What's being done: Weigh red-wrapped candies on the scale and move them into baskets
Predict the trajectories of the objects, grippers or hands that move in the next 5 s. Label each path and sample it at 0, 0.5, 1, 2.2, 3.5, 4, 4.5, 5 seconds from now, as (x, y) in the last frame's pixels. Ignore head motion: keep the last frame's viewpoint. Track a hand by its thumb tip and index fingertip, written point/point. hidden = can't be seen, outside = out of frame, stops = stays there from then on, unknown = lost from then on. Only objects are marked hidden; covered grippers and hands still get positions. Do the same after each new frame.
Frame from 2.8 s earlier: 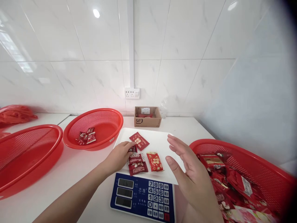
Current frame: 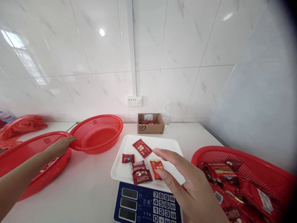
red plastic basket: (96, 134) (101, 135) stops
small dark red candy: (128, 159) (128, 159) (132, 160) (95, 142) stops
flat red packet with gold print: (142, 147) (142, 147) (142, 147) (142, 147) (145, 145) (110, 136) stops
bright red and gold candy packet: (157, 169) (157, 169) (157, 169) (157, 169) (157, 169) (157, 169) (156, 184) hidden
left hand: (71, 143)/(80, 140) (101, 150)/(104, 147) (130, 161)/(136, 156) (136, 166)/(140, 156) (140, 150)/(148, 143) unknown
right hand: (160, 170)/(153, 150) (159, 171)/(152, 153) (158, 172)/(151, 154) (159, 168)/(152, 151) (164, 167)/(156, 150) (167, 170)/(158, 151) (164, 172)/(155, 153) (157, 176)/(148, 157)

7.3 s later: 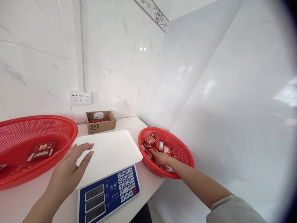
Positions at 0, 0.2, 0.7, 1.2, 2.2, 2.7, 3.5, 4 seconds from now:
red packet with barcode: (159, 146) (150, 151) (157, 140) hidden hidden hidden hidden hidden
small red candy with black and white logo: hidden hidden hidden hidden (124, 139) (96, 153) (95, 160) (95, 154)
long pink candy packet: hidden hidden hidden hidden (129, 152) (108, 144) (114, 160) (112, 151)
left hand: (91, 154)/(92, 147) (92, 154)/(93, 149) (92, 154)/(93, 148) (92, 154)/(94, 149) (101, 157)/(103, 147) (98, 154)/(100, 156) (96, 167)/(103, 163) (95, 164)/(102, 158)
right hand: (150, 158)/(148, 151) (148, 153)/(147, 150) (155, 144)/(154, 142) (159, 138)/(159, 143) (128, 144)/(127, 138) (100, 157)/(100, 148) (119, 163)/(114, 158) (118, 152)/(114, 149)

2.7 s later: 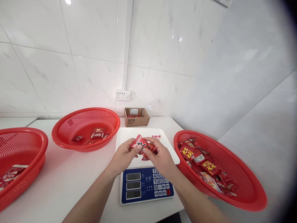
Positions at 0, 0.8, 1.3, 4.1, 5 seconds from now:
small red candy with black and white logo: (139, 143) (135, 149) (135, 143) (136, 137) (136, 137)
long pink candy packet: (155, 138) (154, 154) (151, 144) (150, 140) (150, 140)
pink and orange snack packet: (210, 181) (210, 181) (210, 181) hidden (205, 165)
left hand: (142, 144)/(143, 147) (136, 155)/(142, 153) (135, 152)/(140, 148) (138, 148)/(139, 142) (144, 152)/(145, 146)
right hand: (144, 147)/(142, 139) (155, 157)/(150, 152) (154, 147)/(149, 144) (186, 155)/(186, 153) (196, 142)/(196, 139)

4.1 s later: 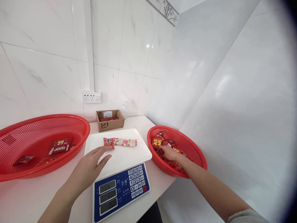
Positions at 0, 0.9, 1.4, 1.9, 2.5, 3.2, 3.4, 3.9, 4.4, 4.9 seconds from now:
pink and orange snack packet: hidden (171, 155) (126, 187) (130, 177) (104, 159) (79, 147) (78, 147) (83, 148) stops
small red and gold candy: hidden hidden (112, 153) (104, 156) stops
narrow red candy with white label: hidden hidden hidden hidden (132, 155) (117, 154) stops
maroon candy packet with white lettering: hidden hidden hidden (135, 148) (138, 141) (123, 146) (125, 153) (124, 159) (123, 158) (126, 155)
left hand: (109, 155)/(112, 148) (115, 158)/(117, 151) (116, 154)/(116, 148) (100, 156)/(108, 154) (113, 155)/(111, 139) (90, 144)/(83, 130) (88, 145)/(84, 130) (92, 147)/(86, 131) (92, 146)/(88, 131) (94, 146)/(91, 133)
right hand: (158, 149)/(157, 148) (163, 137)/(163, 134) (123, 161)/(123, 155) (131, 147)/(133, 145) (131, 140)/(135, 136) (122, 150)/(122, 144) (127, 156)/(124, 148) (128, 160)/(123, 159) (125, 161)/(121, 163) (117, 167)/(113, 160)

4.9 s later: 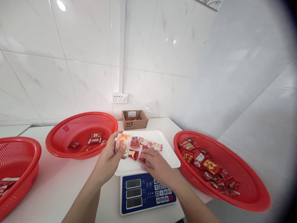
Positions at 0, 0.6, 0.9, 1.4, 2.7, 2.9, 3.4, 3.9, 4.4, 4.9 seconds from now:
pink and orange snack packet: (123, 144) (124, 145) (124, 144) (137, 155) (152, 151) (157, 154) (149, 145) (146, 149) stops
narrow red candy with white label: (142, 154) (141, 158) (142, 160) (142, 160) (142, 160) (142, 160) (142, 160) (142, 163) (140, 161) (140, 161)
maroon candy packet with white lettering: (154, 156) (158, 153) (155, 158) hidden (155, 161) (155, 161) (155, 161) (153, 164) (154, 165) (155, 161)
left hand: (126, 143)/(122, 130) (127, 144)/(123, 129) (128, 144)/(125, 133) (139, 157)/(143, 157) (146, 178)/(149, 166) (145, 177)/(148, 165) (146, 181)/(149, 168) (141, 171)/(148, 164) (136, 163)/(138, 160) (135, 155)/(136, 150)
right hand: (143, 166)/(139, 159) (146, 162)/(142, 158) (155, 159)/(150, 156) (149, 159)/(145, 151) (160, 153)/(154, 155) (163, 154)/(159, 158) (157, 148)/(153, 141) (147, 154)/(145, 150) (149, 158)/(146, 154) (153, 157)/(151, 156)

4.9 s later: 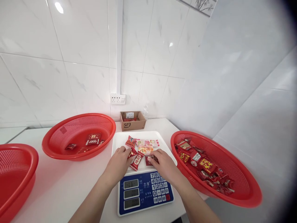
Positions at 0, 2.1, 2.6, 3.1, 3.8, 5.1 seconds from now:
shiny red candy packet: hidden hidden hidden hidden (201, 162) (174, 164)
left hand: (133, 155)/(133, 150) (118, 143)/(118, 139) (119, 143)/(119, 139) (120, 143)/(120, 140) (122, 144)/(122, 141) (146, 166)/(146, 170)

